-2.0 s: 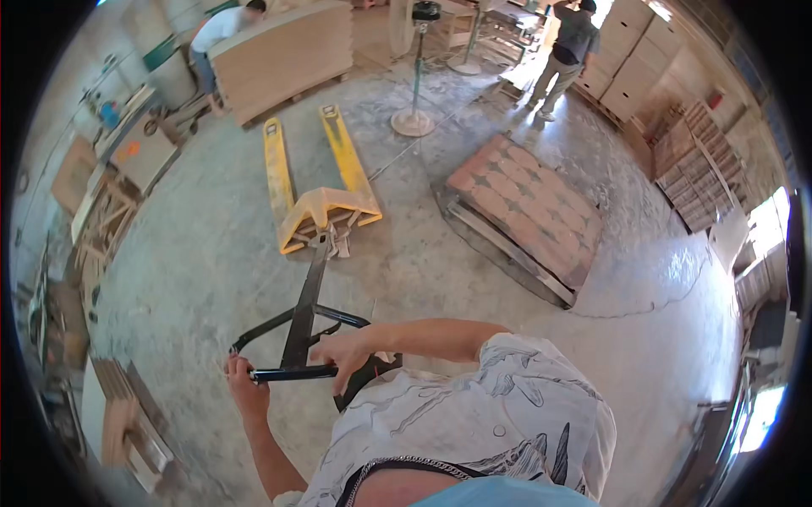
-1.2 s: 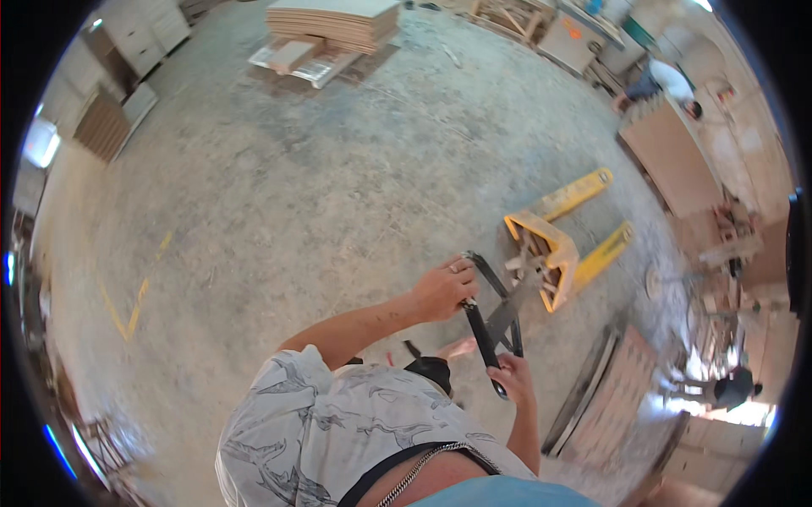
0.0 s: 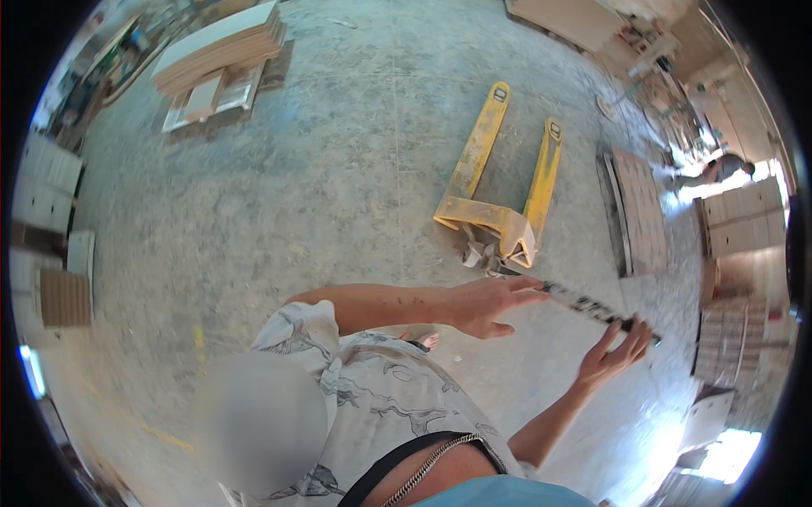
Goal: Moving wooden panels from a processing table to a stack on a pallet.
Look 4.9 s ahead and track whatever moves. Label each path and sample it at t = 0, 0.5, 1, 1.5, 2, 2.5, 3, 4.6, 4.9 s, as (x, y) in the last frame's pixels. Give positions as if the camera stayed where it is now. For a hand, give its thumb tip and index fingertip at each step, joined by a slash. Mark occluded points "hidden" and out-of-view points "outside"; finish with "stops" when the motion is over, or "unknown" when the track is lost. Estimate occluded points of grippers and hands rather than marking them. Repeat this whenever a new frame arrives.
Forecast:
yellow pallet jack: (492, 218) (413, 206) outside stops
left hand: (513, 328)/(547, 294) (310, 227)/(325, 215) (366, 117)/(375, 115) (351, 39)/(350, 41) outside outside outside outside outside
right hand: (622, 323)/(641, 316) (583, 370)/(590, 361) (363, 179)/(372, 187) (475, 85)/(472, 87) (411, 22)/(411, 26) outside outside outside outside

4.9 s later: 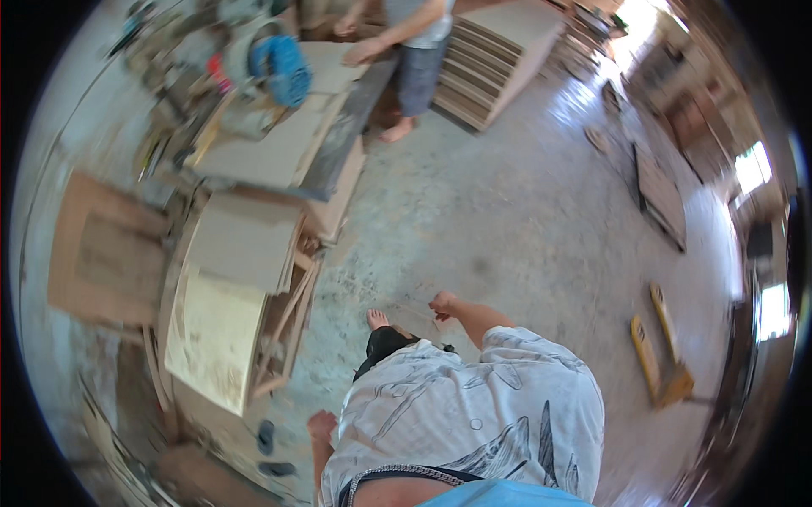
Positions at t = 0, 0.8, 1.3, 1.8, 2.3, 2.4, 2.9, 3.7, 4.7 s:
cut wooden panel: (264, 142) (264, 142) (264, 142) (205, 233) (171, 250) (171, 250) (171, 250) hidden hidden
cut wooden panel: hidden hidden hidden (194, 181) (194, 181) (194, 181) (199, 183) (208, 247) (194, 252)
left hand: (325, 412)/(325, 408) (240, 325)/(244, 328) (199, 271)/(213, 272) (214, 273)/(215, 275) (214, 289)/(212, 300) (211, 268)/(212, 280) (210, 208)/(212, 210) (204, 288)/(203, 300) (208, 226)/(214, 231)
right hand: (431, 306)/(432, 309) (409, 332)/(407, 332) (359, 343)/(360, 346) (375, 328)/(376, 332) (328, 274)/(330, 277) (334, 296)/(336, 299) (338, 325)/(338, 329) (325, 308)/(329, 311) (330, 329)/(330, 332)

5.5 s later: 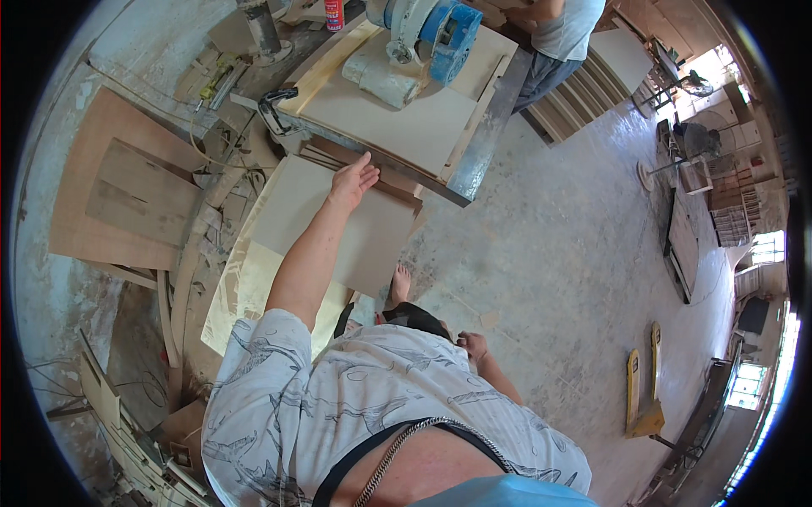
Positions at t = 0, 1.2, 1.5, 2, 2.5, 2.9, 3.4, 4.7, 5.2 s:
cut wooden panel: (391, 117) (336, 225) (334, 227) (337, 226) (334, 220) stops
left hand: (369, 156)/(369, 163) (311, 264)/(312, 264) (314, 271)/(317, 277) (311, 280)/(310, 295) (306, 323)/(311, 330) (308, 301)/(309, 308) (322, 309)/(320, 313) (358, 304)/(348, 306) (309, 297)/(304, 304)
right hand: (461, 335)/(458, 336) (448, 338)/(449, 337) (446, 319)/(444, 321) (447, 320)/(446, 322) (447, 326)/(445, 328) (444, 321)/(442, 322) (449, 328)/(447, 330) (457, 359)/(452, 362) (466, 326)/(461, 328)

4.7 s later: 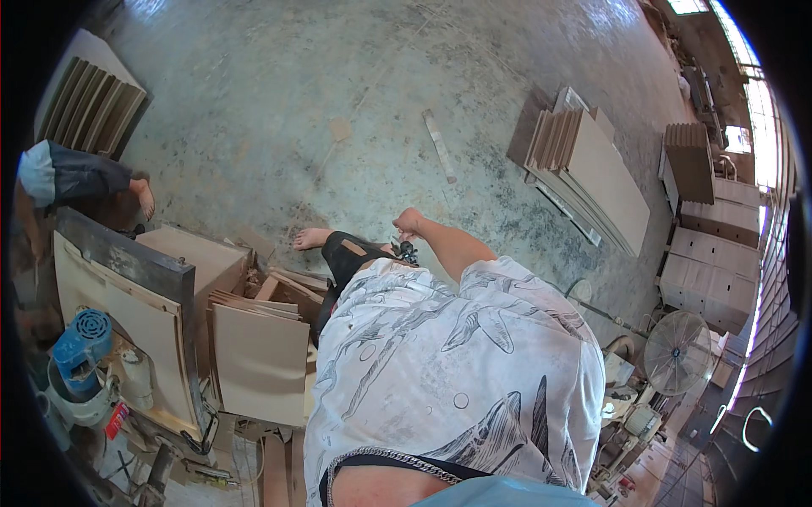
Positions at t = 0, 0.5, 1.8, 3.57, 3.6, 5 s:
cut wooden panel: (146, 349) (146, 349) (272, 369) hidden hidden hidden
stack of cut wooden panels: (258, 360) (258, 360) (258, 360) (306, 379) (308, 382) (322, 408)
left hand: (339, 349)/(342, 357) (344, 412)/(351, 412) (302, 444)/(313, 446) (307, 467)/(303, 453) (314, 471)/(310, 458) (372, 483)/(357, 477)
right hand: (391, 226)/(395, 231) (349, 242)/(351, 245) (274, 381)/(260, 343) (276, 361)/(273, 354) (277, 369)/(272, 360) (301, 382)/(291, 385)

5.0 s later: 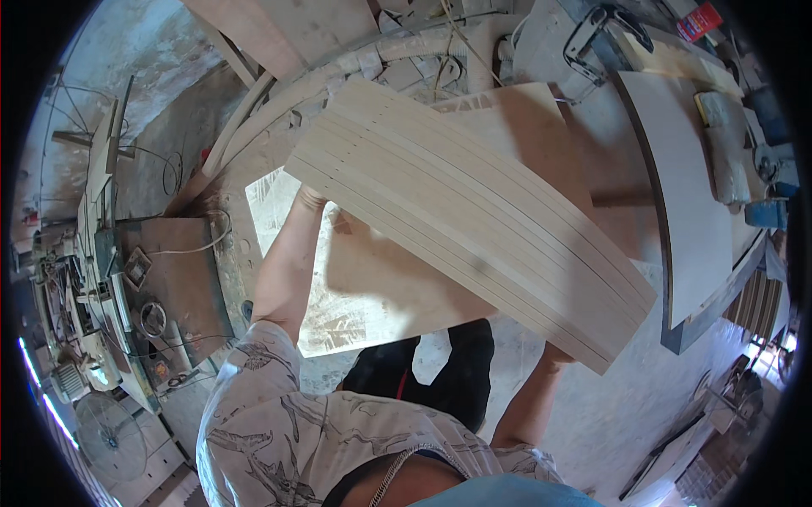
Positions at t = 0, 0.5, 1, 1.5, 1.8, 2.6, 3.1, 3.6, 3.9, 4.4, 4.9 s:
stack of cut wooden panels: (469, 218) (475, 257) (412, 479) outside outside outside outside outside outside outside outside
left hand: (307, 133)/(342, 121) (320, 187)/(341, 169) (317, 484)/(331, 468) outside outside outside outside outside outside outside outside
right hand: (598, 343)/(595, 310) (583, 340)/(596, 313) (530, 412)/(506, 389) outside outside outside outside outside outside outside outside

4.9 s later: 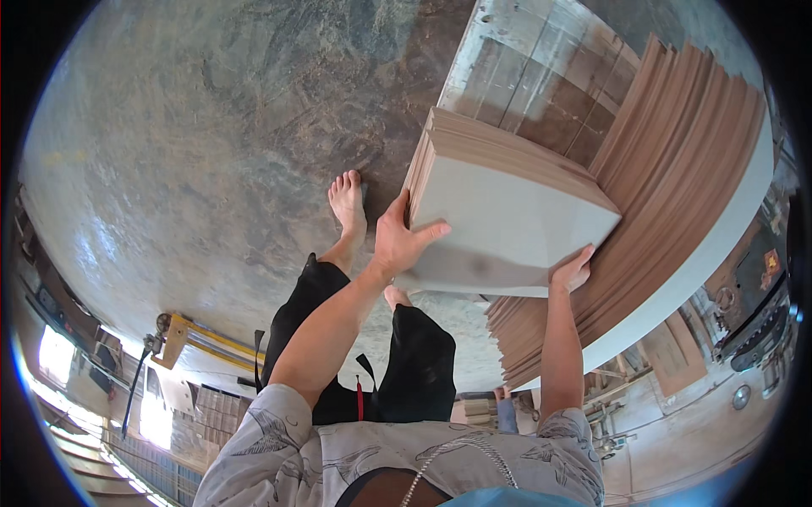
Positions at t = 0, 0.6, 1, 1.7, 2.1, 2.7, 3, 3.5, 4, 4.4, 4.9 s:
stack of cut wooden panels: (505, 222) (508, 233) (501, 242) (489, 236) (501, 200) (530, 292) stops
left hand: (449, 229)/(418, 191) (451, 217)/(408, 171) (450, 220)/(414, 175) (452, 222)/(435, 198) (437, 199)/(414, 186) (250, 433)/(245, 424) (440, 460)/(436, 457) (512, 436)/(521, 425) (541, 442)/(540, 437) (531, 440)/(527, 439) (559, 429)/(555, 428)
right hand: (592, 247)/(581, 249) (595, 242)/(579, 244) (599, 240)/(583, 243) (595, 239)/(578, 239) (591, 233)/(586, 242) (452, 434)/(451, 426) (472, 447)/(467, 445) (458, 440)/(456, 438) (489, 432)/(488, 432) (519, 436)/(517, 435) (532, 436)/(530, 436)

